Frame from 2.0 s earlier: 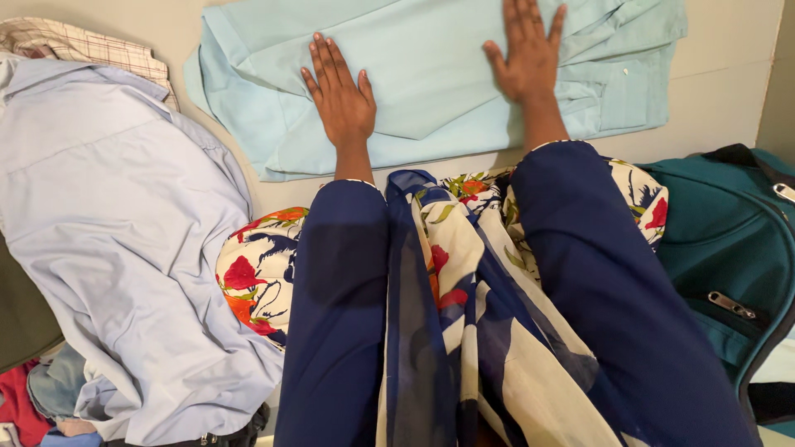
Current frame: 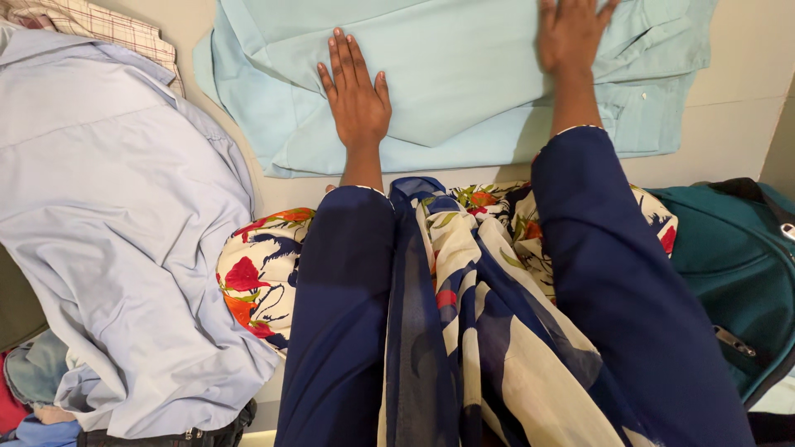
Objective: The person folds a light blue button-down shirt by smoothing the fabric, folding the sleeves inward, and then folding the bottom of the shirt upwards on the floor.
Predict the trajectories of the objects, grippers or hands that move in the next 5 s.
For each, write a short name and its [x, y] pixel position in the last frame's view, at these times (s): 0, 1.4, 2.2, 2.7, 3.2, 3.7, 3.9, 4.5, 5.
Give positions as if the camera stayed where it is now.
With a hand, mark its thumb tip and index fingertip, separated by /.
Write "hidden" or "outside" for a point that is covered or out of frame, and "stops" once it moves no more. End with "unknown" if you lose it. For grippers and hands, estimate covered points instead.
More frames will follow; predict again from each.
left hand: [379, 72]/[348, 37] [383, 72]/[352, 38] [384, 72]/[352, 37] [385, 72]/[353, 37] [375, 64]/[334, 31] [333, 46]/[292, 25] [313, 39]/[280, 16] [396, 61]/[377, 29] [485, 118]/[479, 77]

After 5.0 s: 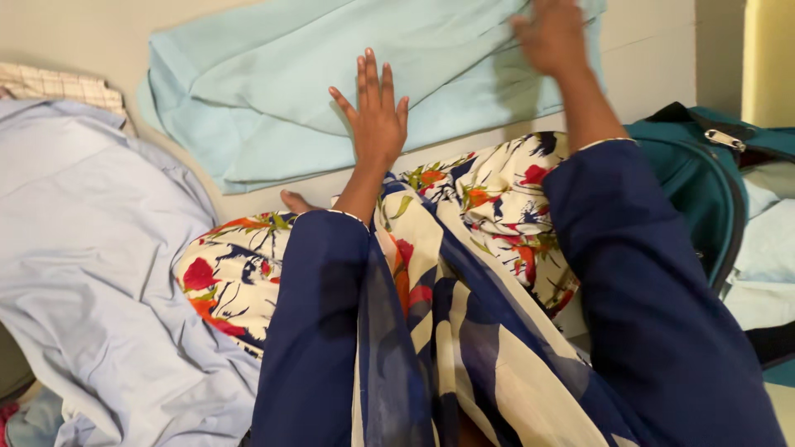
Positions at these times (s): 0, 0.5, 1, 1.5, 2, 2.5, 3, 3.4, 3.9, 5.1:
light aqua-blue button-down shirt: [379, 81] [392, 61] [385, 51] [373, 54] [330, 78] [320, 80] [326, 82] [324, 86] [309, 91] [312, 86]
left hand: [407, 98]/[388, 60] [568, 39]/outside outside outside [351, 63]/[366, 39] [312, 85]/[325, 61] [292, 78]/[299, 60] [306, 65]/[298, 62] [350, 87]/[336, 48] [363, 81]/[334, 51]
right hand: [514, 26]/outside outside/[619, 3] outside outside [350, 58]/[360, 12] [411, 77]/[404, 57] [368, 119]/[357, 87] [368, 126]/[358, 93] [376, 145]/[359, 116] [420, 68]/[424, 31]

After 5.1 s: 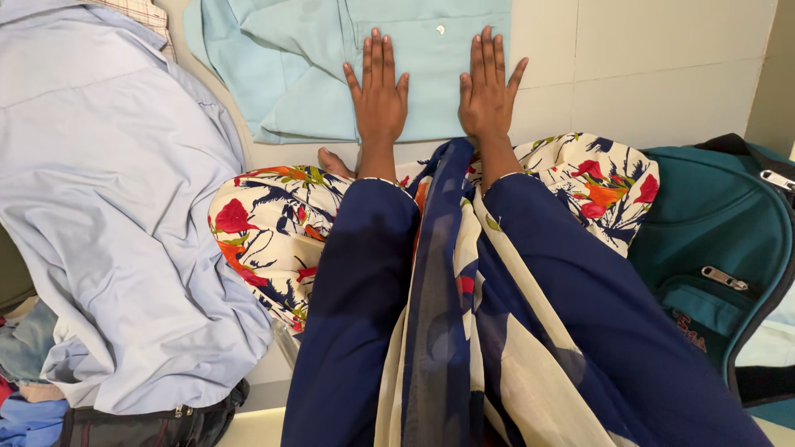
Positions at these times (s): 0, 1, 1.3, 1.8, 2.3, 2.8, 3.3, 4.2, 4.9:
left hand: [407, 73]/[385, 36] [472, 96]/[448, 50] [433, 88]/[408, 46] [400, 83]/[375, 44] [394, 95]/[374, 47] [399, 85]/[373, 46] [399, 85]/[373, 46] [398, 83]/[371, 41] [405, 72]/[375, 34]
right hand: [467, 73]/[478, 37] [466, 77]/[477, 40] [466, 76]/[477, 39] [467, 75]/[478, 38] [389, 97]/[393, 58] [438, 84]/[448, 48] [476, 76]/[496, 44] outside outside

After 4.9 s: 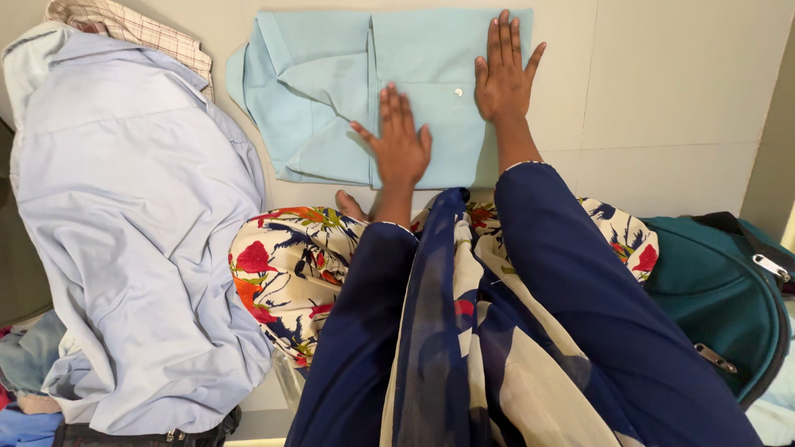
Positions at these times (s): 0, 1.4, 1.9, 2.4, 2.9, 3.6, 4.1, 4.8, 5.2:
left hand: [428, 126]/[405, 92] [415, 51]/[389, 14] [416, 50]/[381, 13] [409, 50]/[379, 13] [416, 47]/[380, 10] [412, 47]/[381, 13] [411, 47]/[380, 14] [416, 48]/[381, 13] [417, 49]/[382, 13]
right hand: [482, 57]/[496, 20] [487, 57]/[498, 23] [477, 52]/[492, 19] [411, 46]/[424, 12] [477, 39]/[499, 11] [441, 38]/[446, 16] [438, 38]/[448, 16] [517, 50]/[539, 24] [465, 89]/[482, 57]

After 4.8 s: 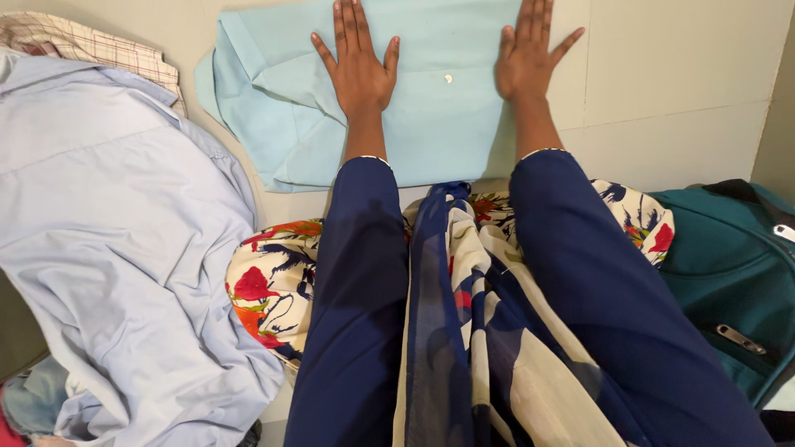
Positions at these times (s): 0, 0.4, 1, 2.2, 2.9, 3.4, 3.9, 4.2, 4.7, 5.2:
light aqua-blue button-down shirt: [391, 94] [391, 94] [391, 94] [391, 94] [378, 113] [394, 110] [436, 106] [409, 125] [403, 110] [390, 113]
left hand: [397, 36]/[354, 0] [399, 36]/outside [398, 39]/[356, 3] [429, 125]/[401, 96] [427, 107]/[396, 79] [451, 100]/[417, 71] [487, 86]/[474, 58] [384, 85]/[401, 67] [350, 90]/[370, 76] [344, 84]/[334, 91]
right hand: [509, 25]/outside [455, 75]/[470, 37] [507, 98]/[523, 63] [509, 99]/[526, 65] [511, 88]/[525, 81] [528, 77]/[537, 75] unknown

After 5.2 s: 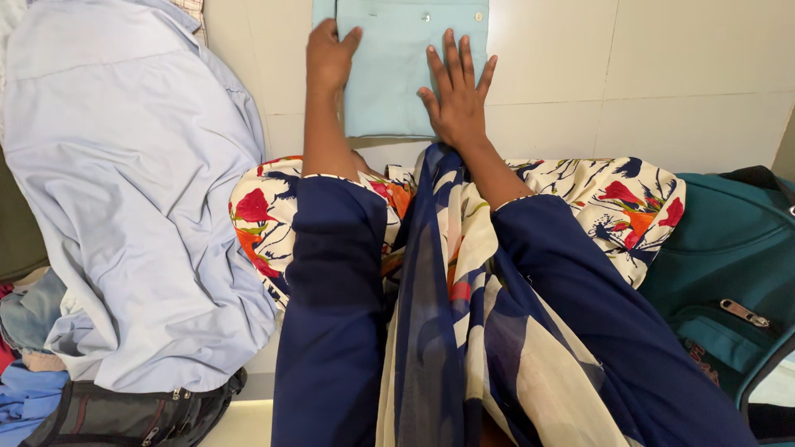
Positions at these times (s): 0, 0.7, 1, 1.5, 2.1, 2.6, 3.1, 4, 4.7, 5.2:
light aqua-blue button-down shirt: [404, 62] [407, 59] [417, 55] [456, 49] stops
left hand: [359, 26]/[348, 35] [351, 37]/[324, 39] [365, 38]/[345, 44] [432, 40]/[425, 2] [434, 55]/[429, 13] [421, 57]/[409, 13] [416, 59]/[404, 17] [435, 109]/[412, 86] [469, 239]/[491, 225] [495, 269]/[508, 258]
right hand: [421, 86]/[432, 48] [423, 91]/[430, 53] [438, 84]/[442, 48] [472, 61]/[476, 27] [442, 58]/[449, 19] [427, 57]/[433, 15] [421, 64]/[431, 23] [517, 76]/[548, 56] [524, 52]/[550, 33] [479, 81]/[496, 54]

